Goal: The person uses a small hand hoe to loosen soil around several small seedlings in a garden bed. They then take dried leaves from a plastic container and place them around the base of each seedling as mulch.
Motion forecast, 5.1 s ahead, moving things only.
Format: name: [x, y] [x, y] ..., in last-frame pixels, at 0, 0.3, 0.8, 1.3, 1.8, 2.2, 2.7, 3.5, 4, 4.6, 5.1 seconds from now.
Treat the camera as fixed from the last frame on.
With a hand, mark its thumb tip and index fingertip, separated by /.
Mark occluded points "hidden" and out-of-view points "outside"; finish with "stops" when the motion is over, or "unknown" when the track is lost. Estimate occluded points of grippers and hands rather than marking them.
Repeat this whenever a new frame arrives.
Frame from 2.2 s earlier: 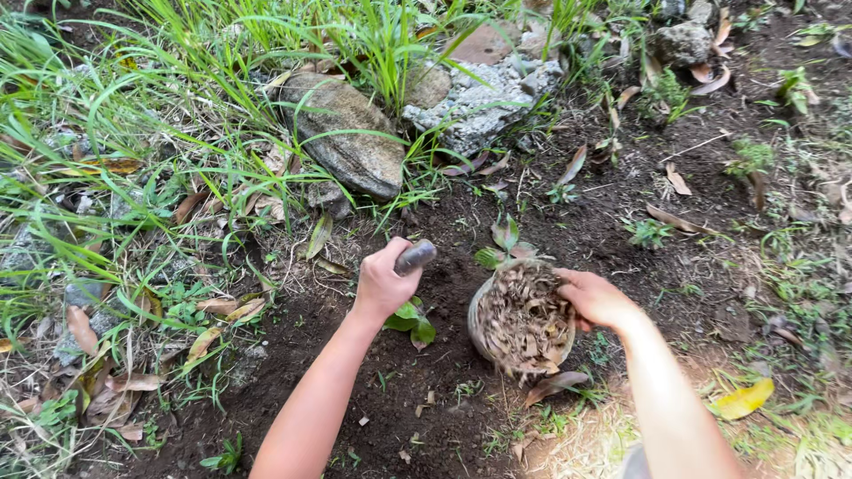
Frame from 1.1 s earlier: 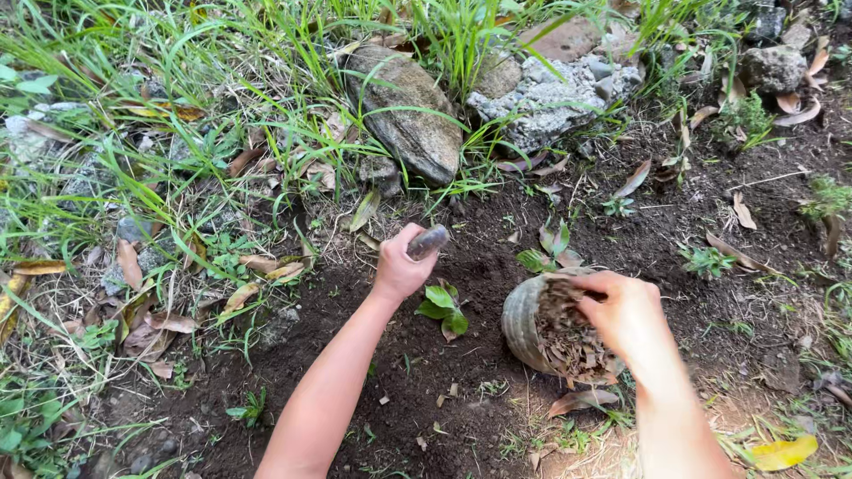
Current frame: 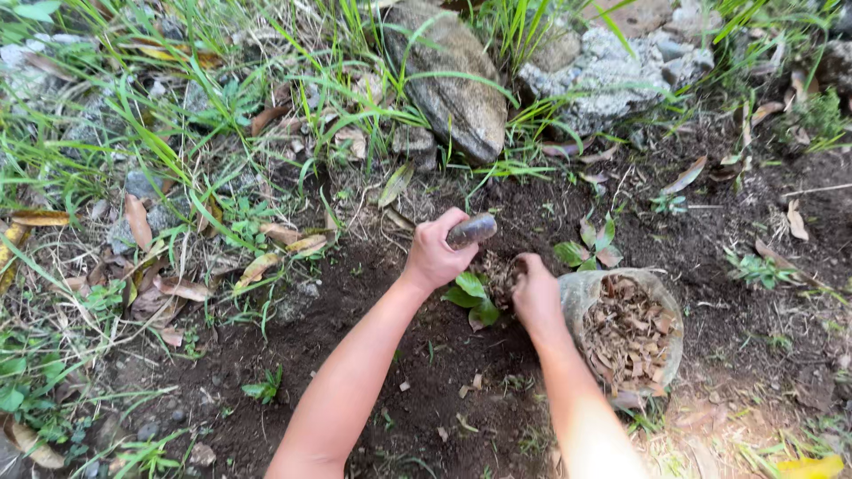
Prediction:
small hand hoe with wooden handle: [467, 234] [481, 234] [481, 237] [481, 237] [449, 229] [417, 240] [338, 286] [474, 263] [470, 273] [431, 292] [448, 305]
plastic container of dried leaves: [620, 333] [620, 333] [620, 333] [620, 333] [611, 326] [592, 310] [410, 248] [392, 247] stops
left hand: [475, 239]/[470, 226] [487, 239]/[481, 231] [486, 242]/[482, 231] [486, 242]/[482, 232] [468, 230]/[463, 223] [436, 237]/[426, 233] [380, 255]/[342, 252] [486, 261]/[477, 251] [484, 272]/[471, 266] [448, 272]/[437, 275] [460, 284]/[452, 292]
right hand: [523, 274]/[521, 258] [509, 294]/[507, 292] [508, 301]/[509, 293] [508, 300]/[505, 290] [661, 299]/[674, 289] [651, 276]/[653, 270] [450, 233]/[454, 236] [509, 300]/[504, 289] [508, 313]/[505, 301] [508, 297]/[494, 284] [484, 323]/[456, 275]

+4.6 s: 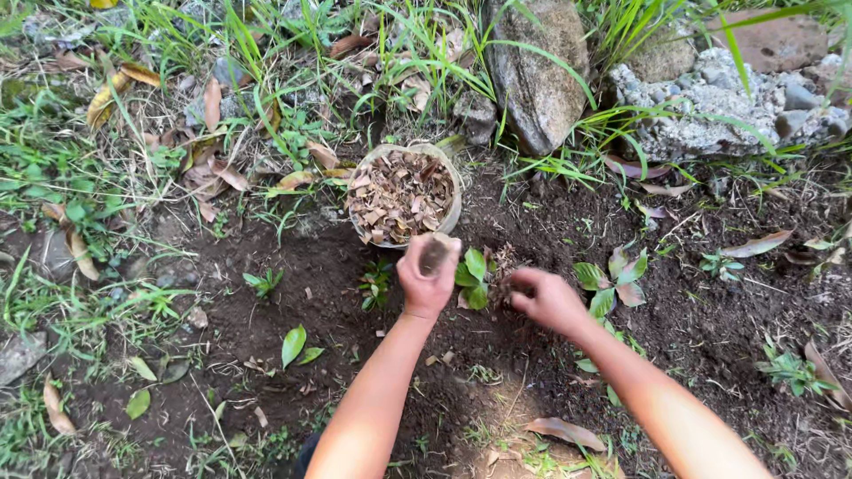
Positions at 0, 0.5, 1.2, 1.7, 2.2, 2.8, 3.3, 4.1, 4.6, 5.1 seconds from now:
small hand hoe with wooden handle: [433, 258] [444, 276] [433, 265] [480, 241] [440, 260] [467, 269] [465, 273] [445, 249] [452, 253] [458, 250]
left hand: [456, 246]/[445, 245] [463, 262]/[452, 266] [458, 251]/[446, 256] [505, 235]/[493, 234] [464, 250]/[458, 254] [488, 262]/[477, 259] [485, 265]/[475, 265] [469, 243]/[461, 239] stops
right hand: [516, 299]/[508, 281] [481, 313]/[472, 257] [494, 302]/[487, 286] [509, 311]/[498, 296] [509, 292]/[499, 275] [558, 280]/[548, 234] [515, 262]/[508, 251] [530, 268]/[507, 249] [528, 316]/[519, 263] [514, 273]/[502, 237]

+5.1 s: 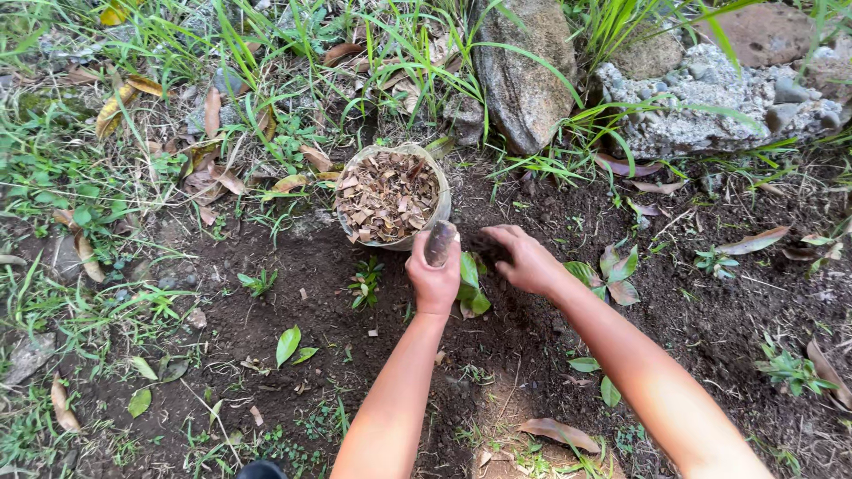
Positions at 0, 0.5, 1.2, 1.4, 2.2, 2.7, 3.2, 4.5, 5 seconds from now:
small hand hoe with wooden handle: [438, 246] [351, 276] [394, 287] [387, 274] [394, 308] [362, 286] [364, 314] [373, 316] [363, 322]
left hand: [456, 240]/[447, 235] [368, 256]/[351, 258] [407, 266]/[393, 269] [401, 254]/[396, 262] [410, 288]/[406, 298] [373, 266]/[364, 269] [368, 291]/[357, 294] [390, 298]/[376, 295] [375, 301]/[361, 301]
right hand: [497, 269]/[485, 233] [499, 284]/[497, 269] [499, 282]/[496, 271] [499, 287]/[496, 275] [485, 240]/[476, 233] [499, 297]/[466, 251] [490, 280]/[491, 267] [485, 314]/[463, 291] [493, 301]/[483, 291]

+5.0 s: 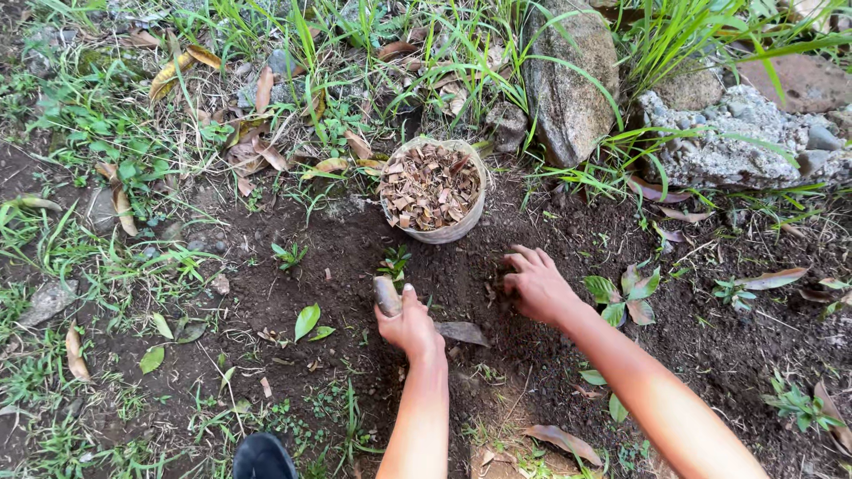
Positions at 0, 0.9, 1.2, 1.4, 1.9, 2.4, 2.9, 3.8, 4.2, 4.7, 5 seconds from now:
small hand hoe with wooden handle: [393, 305] [413, 275] [412, 268] [432, 261] [412, 259] [400, 259] [433, 241] [499, 231] [521, 207] [551, 181] [578, 177]
left hand: [408, 285]/[394, 285] [427, 253]/[409, 252] [427, 248]/[418, 250] [448, 240]/[438, 246] [430, 243]/[417, 243] [417, 241]/[409, 245] [447, 226]/[441, 230] [518, 226]/[508, 226] [541, 207]/[529, 210] [572, 178]/[554, 175] [599, 182]/[597, 170]
right hand: [519, 303]/[511, 293] [543, 281]/[530, 260] [527, 286]/[523, 276] [523, 281]/[520, 274] [513, 309]/[520, 256] [539, 284]/[528, 245] [529, 263]/[526, 232] [531, 263]/[528, 231] [542, 263]/[543, 229] [557, 277]/[570, 253] [557, 278]/[569, 255]

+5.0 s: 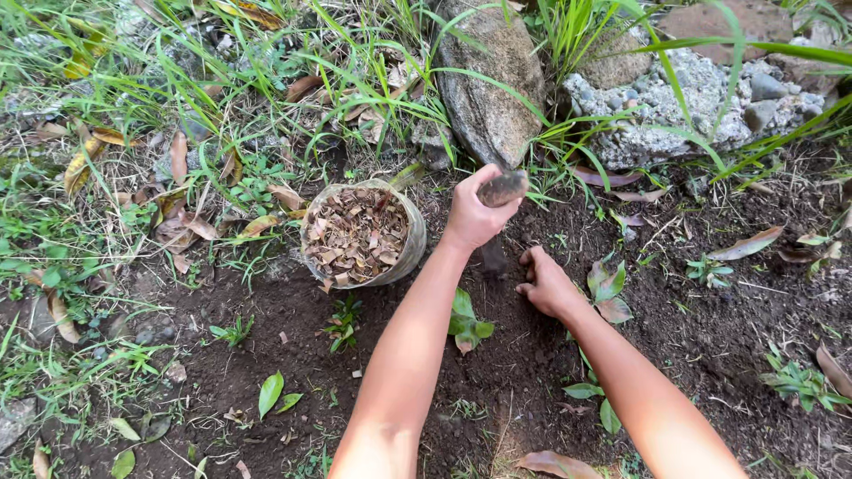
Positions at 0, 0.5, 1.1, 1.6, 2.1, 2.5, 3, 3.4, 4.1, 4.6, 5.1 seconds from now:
small hand hoe with wooden handle: [498, 197] [539, 222] [496, 187] [513, 237] [458, 286] [454, 314] [450, 344] [444, 336] [349, 340] [345, 331] [336, 331]
left hand: [522, 198]/[516, 186] [555, 237]/[555, 226] [515, 196]/[515, 187] [532, 246]/[522, 234] [489, 277]/[480, 281] [476, 306]/[472, 308] [475, 337]/[468, 339] [468, 334]/[461, 329] [356, 318]/[337, 321] [355, 309]/[341, 313] [345, 309]/[325, 311]
right hand: [517, 290]/[525, 262] [526, 284]/[526, 261] [521, 288]/[528, 261] [526, 283]/[530, 259] [553, 293]/[547, 283] [548, 331]/[544, 315] [535, 356]/[540, 329] [485, 331]/[482, 304] [480, 314]/[469, 285] [475, 315]/[467, 282] [475, 330]/[472, 285]

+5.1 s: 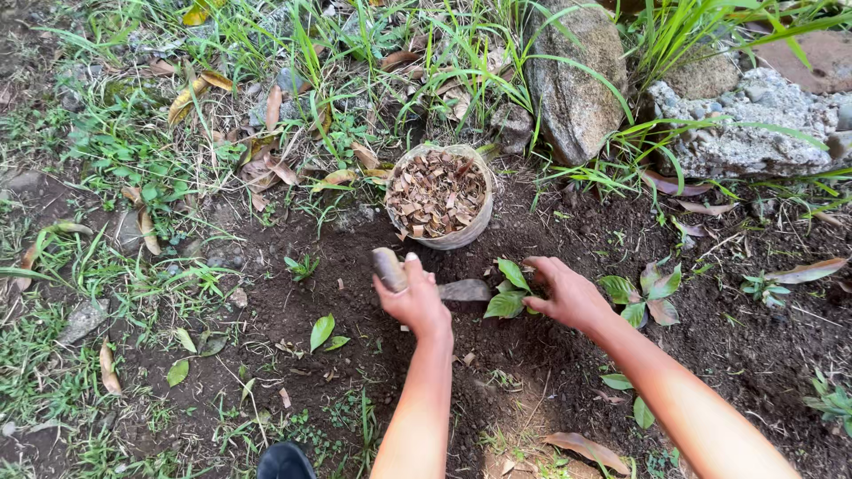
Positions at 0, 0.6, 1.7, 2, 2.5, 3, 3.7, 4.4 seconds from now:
small hand hoe with wooden handle: [398, 278] [394, 313] [397, 282] [415, 292] [419, 289] [421, 289] [419, 311] [386, 287]
left hand: [411, 259]/[390, 258] [407, 291]/[396, 297] [410, 262]/[393, 262] [430, 274]/[407, 271] [437, 273]/[414, 270] [436, 272]/[417, 268] [436, 293]/[414, 290] [402, 273]/[367, 274]
right hand: [526, 303]/[529, 262] [517, 339]/[520, 318] [529, 294]/[521, 275] [521, 307]/[510, 276] [530, 315]/[545, 286] [538, 315]/[546, 283] [544, 326]/[556, 306] [526, 340]/[526, 331]

